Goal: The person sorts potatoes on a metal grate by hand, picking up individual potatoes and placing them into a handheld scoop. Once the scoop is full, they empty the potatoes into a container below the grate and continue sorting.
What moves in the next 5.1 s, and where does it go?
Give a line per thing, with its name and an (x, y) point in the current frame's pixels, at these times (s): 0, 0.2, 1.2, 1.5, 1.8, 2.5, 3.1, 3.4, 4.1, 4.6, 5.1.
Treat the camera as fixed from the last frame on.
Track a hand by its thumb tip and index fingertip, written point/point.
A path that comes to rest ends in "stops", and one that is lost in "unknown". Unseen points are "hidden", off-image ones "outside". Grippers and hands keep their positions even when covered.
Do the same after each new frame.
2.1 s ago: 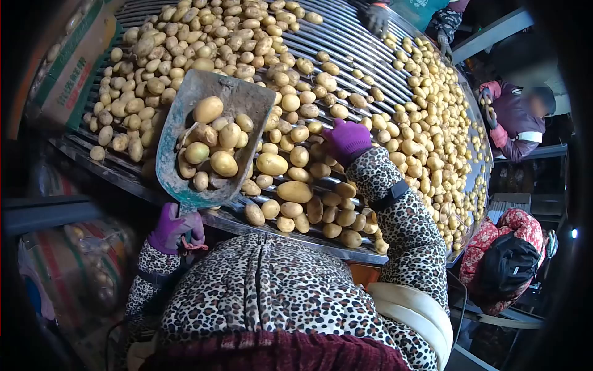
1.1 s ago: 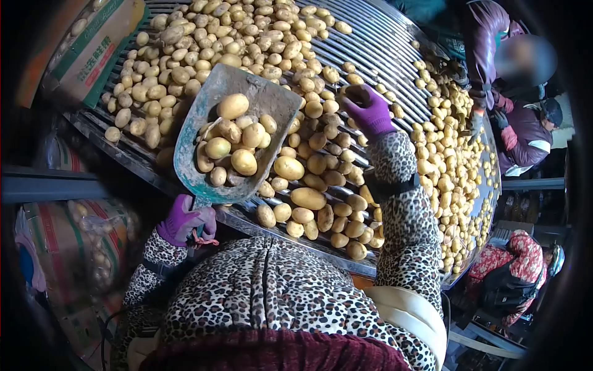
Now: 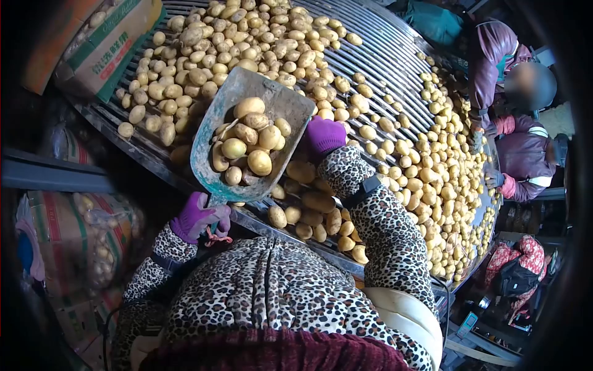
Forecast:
worn teal scoop: (252, 134) (250, 137) (250, 141) (249, 142) (250, 144) (254, 141) (257, 141) (255, 144) (242, 137) (252, 141) (257, 146)
large long potato: (317, 200) (317, 200) (317, 200) (328, 204) (339, 207) (363, 215) (334, 155) (289, 118) (268, 101) (281, 107) (290, 113)
smooth oval yellow potato: (301, 172) (301, 172) (301, 172) (301, 172) (301, 172) (301, 172) (301, 172) (301, 172) (303, 169) (324, 211) (332, 218)
left hand: (227, 211)/(227, 215) (226, 212)/(221, 224) (227, 205)/(223, 226) (226, 206)/(223, 224) (227, 205)/(223, 224) (229, 204)/(222, 223) (234, 209)/(229, 220) (233, 207)/(229, 219) (226, 204)/(224, 219) (230, 202)/(227, 216) (235, 204)/(230, 220)
right hand: (301, 133)/(309, 128) (314, 164)/(312, 139) (363, 200)/(364, 182) (312, 203)/(316, 194) (313, 201)/(320, 190) (395, 212)/(371, 188) (337, 160)/(350, 124) (353, 127)/(341, 109) (297, 178)/(305, 163) (311, 226)/(332, 191) (314, 228)/(343, 204)

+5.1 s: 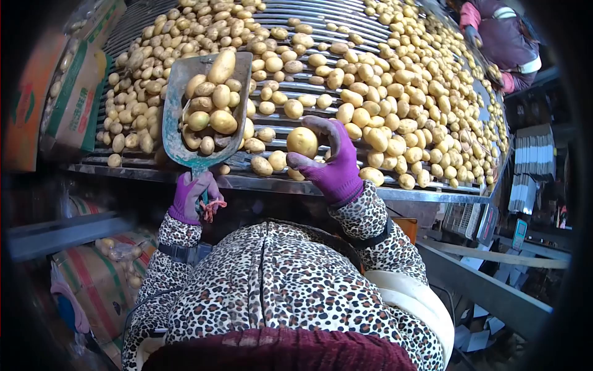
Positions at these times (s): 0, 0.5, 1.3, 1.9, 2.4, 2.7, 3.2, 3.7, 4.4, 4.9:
worn teal scoop: (207, 109) (234, 109) (226, 109) (223, 109) (231, 116) (223, 118) (234, 113) stops
large long potato: (221, 67) (260, 72) (247, 69) (242, 72) (254, 82) (242, 79) (252, 74) stops
smooth oval yellow potato: (302, 142) (355, 165) hidden hidden hidden hidden hidden hidden hidden hidden
left hand: (207, 171)/(210, 191) (222, 173)/(222, 194) (215, 170)/(226, 181) (212, 176)/(212, 182) (218, 188)/(219, 206) (220, 189)/(225, 199) (229, 183)/(232, 202) (227, 186)/(229, 189) stops
right hand: (287, 160)/(306, 123) (394, 154)/(351, 135) (408, 175)/(414, 156) (423, 107)/(424, 96) (359, 137)/(356, 121) (348, 119)/(345, 101) (370, 125)/(372, 91) (392, 111)/(411, 86) (422, 106)/(432, 86) (410, 147)/(405, 131)

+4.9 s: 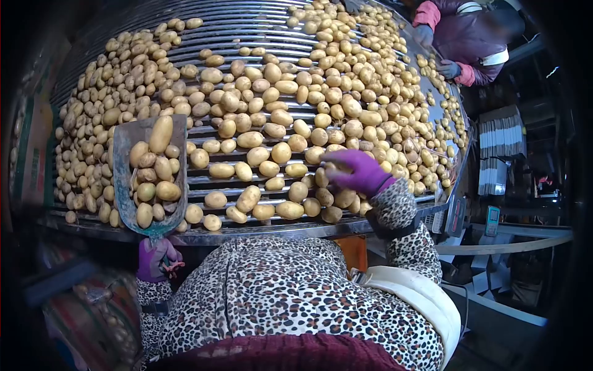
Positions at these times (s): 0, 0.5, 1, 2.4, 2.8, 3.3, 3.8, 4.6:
worn teal scoop: (150, 174) (152, 176) (151, 175) (152, 177) (175, 174) (157, 183) (85, 263) (74, 268)
large long potato: (161, 134) (161, 135) (160, 135) (165, 133) (193, 139) (171, 145) (69, 232) (61, 247)
potato with dark blemish: hidden (340, 110) (300, 150) (136, 137) (147, 149) (126, 161) (61, 248) (67, 278)
left hand: (163, 240)/(165, 246) (162, 240)/(165, 245) (161, 239)/(168, 246) (166, 247)/(171, 254) (176, 254)/(187, 254) (164, 240)/(174, 240) (109, 295)/(119, 297) (91, 293)/(98, 295)
right hand: (328, 174)/(322, 156) (334, 119)/(342, 100) (292, 144)/(288, 120) (149, 132)/(139, 109) (205, 123)/(205, 121) (195, 115)/(190, 112) (229, 115)/(231, 110) (110, 189)/(97, 172)

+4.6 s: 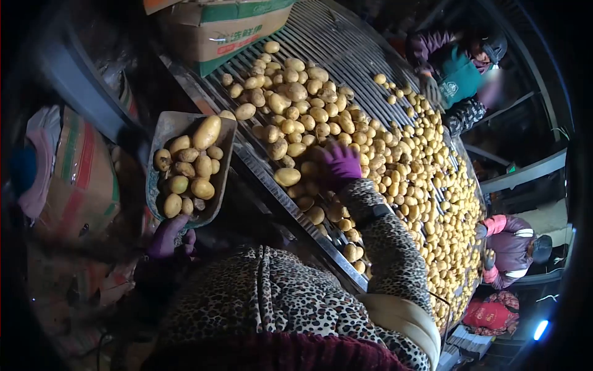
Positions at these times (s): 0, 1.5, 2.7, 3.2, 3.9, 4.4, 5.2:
worn teal scoop: (190, 167) (184, 131) (256, 119) (255, 122) (267, 133) (265, 138) (263, 136)
large long potato: (206, 133) (198, 105) (277, 95) (277, 97) (296, 116) (291, 116) (288, 113)
potato with dark blemish: (163, 160) (160, 128) (233, 102) (232, 104) (245, 116) (242, 119) (236, 119)
small gray muddy lump: hidden hidden hidden hidden (280, 67) (246, 103) (239, 103)
left hand: (184, 213)/(190, 223) (185, 163)/(192, 173) (241, 155)/(242, 174) (240, 158)/(242, 180) (252, 175)/(254, 193) (247, 177)/(248, 198) (246, 180)/(248, 199)
right hand: (314, 172)/(319, 147) (236, 103)/(232, 81) (359, 145)/(362, 138) (354, 123)/(355, 122) (315, 101)/(310, 78) (376, 198)/(373, 187) (340, 134)/(343, 129)

